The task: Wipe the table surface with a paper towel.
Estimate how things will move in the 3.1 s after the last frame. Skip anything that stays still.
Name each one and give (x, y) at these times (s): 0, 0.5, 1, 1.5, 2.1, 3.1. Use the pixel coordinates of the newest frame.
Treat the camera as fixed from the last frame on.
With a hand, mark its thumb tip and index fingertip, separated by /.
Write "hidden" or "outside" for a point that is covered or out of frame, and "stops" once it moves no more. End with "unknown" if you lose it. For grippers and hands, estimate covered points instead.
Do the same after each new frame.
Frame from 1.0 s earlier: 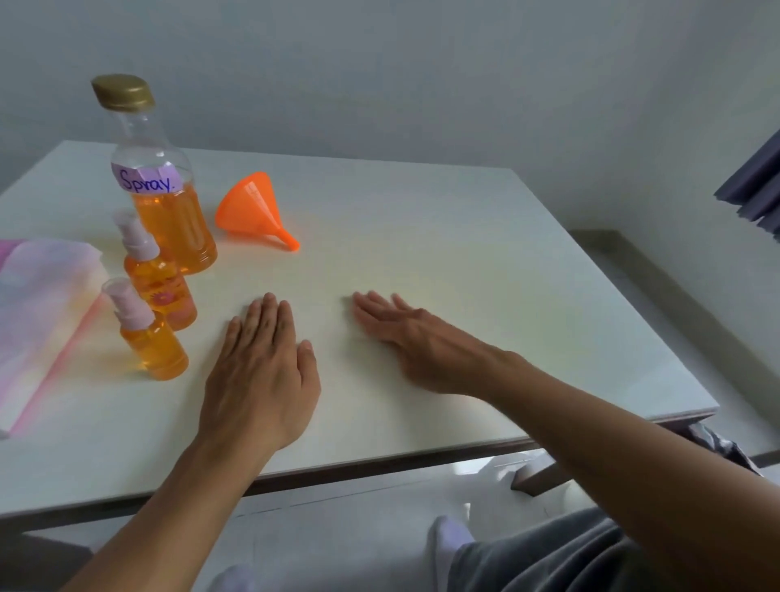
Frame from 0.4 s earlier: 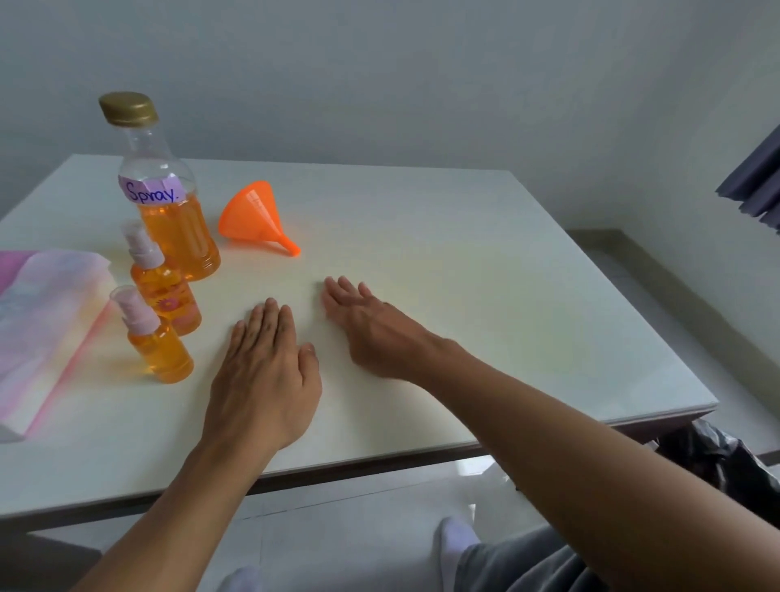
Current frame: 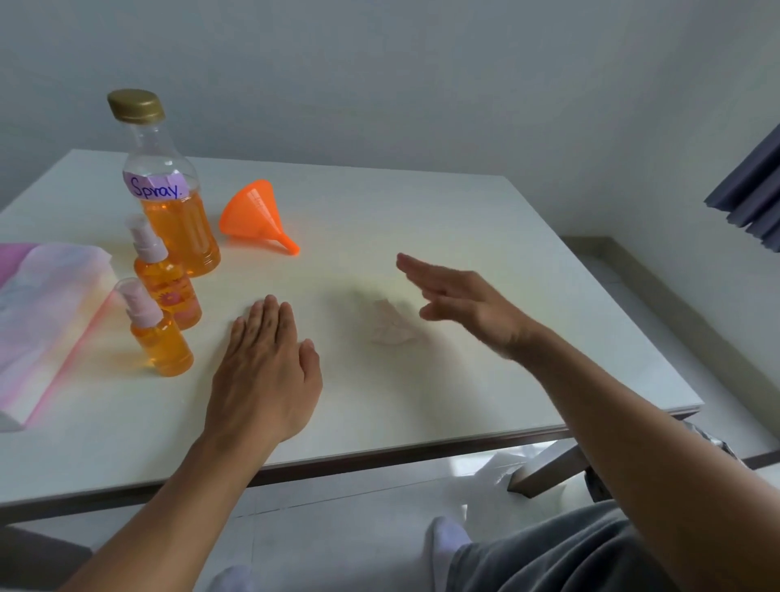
small crumpled white paper towel: (392, 323) (381, 316) (441, 288) (426, 279) (378, 270) (550, 300)
right hand: (419, 314)/(399, 270) (376, 329)/(376, 324) (455, 289)/(458, 308) (472, 311)/(424, 282) (397, 302)/(384, 301) (563, 337)/(540, 326)

